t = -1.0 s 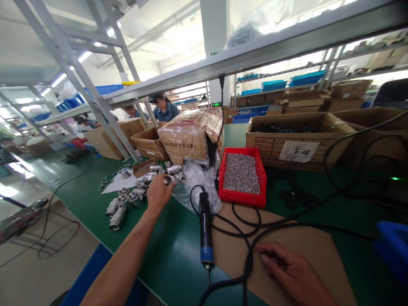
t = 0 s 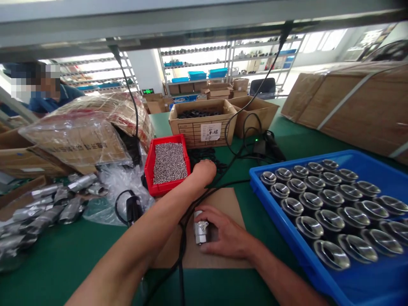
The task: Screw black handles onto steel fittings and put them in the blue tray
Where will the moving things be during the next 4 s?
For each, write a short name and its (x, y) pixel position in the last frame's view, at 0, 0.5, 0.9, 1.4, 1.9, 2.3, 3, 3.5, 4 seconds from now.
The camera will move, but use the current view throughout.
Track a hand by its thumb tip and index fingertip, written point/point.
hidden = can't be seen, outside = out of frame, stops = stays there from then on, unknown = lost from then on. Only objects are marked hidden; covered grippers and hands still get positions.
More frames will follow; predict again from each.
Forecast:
steel fitting: (201, 229) (201, 232) (198, 231) (198, 233) (199, 235) (195, 237) stops
black plastic handle: hidden hidden (188, 216) (194, 221) (200, 227) (194, 230) stops
left hand: (215, 172)/(213, 168) (212, 173)/(213, 166) (186, 217)/(186, 216) unknown
right hand: (204, 254)/(195, 223) (201, 248)/(195, 217) (204, 242)/(199, 226) unknown

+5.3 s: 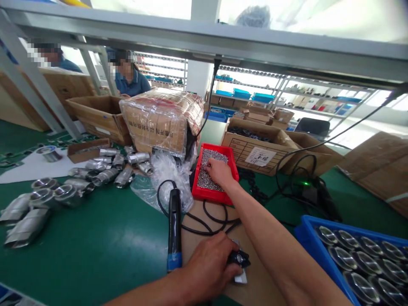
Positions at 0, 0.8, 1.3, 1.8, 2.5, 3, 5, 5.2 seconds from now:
small silver screw: hidden (224, 179) (247, 262) hidden hidden hidden hidden hidden
right hand: (205, 168)/(208, 166) (225, 180)/(225, 180) (251, 261)/(247, 262) (246, 257)/(242, 243) (209, 166)/(210, 169) (225, 196)/(225, 196) unknown

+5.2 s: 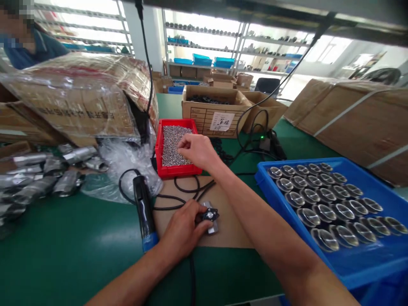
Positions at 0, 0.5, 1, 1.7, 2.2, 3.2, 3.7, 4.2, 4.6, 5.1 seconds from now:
black plastic handle: (210, 215) (204, 217) (204, 215) (208, 214) (209, 214) (219, 214) (213, 213) (208, 212) (213, 214) (216, 214)
black and blue electric screwdriver: (145, 212) (145, 212) (145, 212) (145, 212) (146, 214) (208, 179) (201, 176) (195, 174) (190, 172) (193, 177)
small silver screw: (178, 150) (205, 214) (202, 213) hidden hidden hidden hidden hidden hidden hidden
left hand: (209, 221)/(207, 214) (209, 222)/(205, 218) (208, 222)/(207, 216) (208, 222)/(207, 213) (154, 199)/(134, 184) (225, 207)/(223, 179) unknown
right hand: (181, 151)/(179, 151) (208, 212)/(206, 214) (203, 215)/(205, 208) (211, 225)/(206, 208) (210, 223)/(206, 210) (215, 223)/(211, 211) unknown

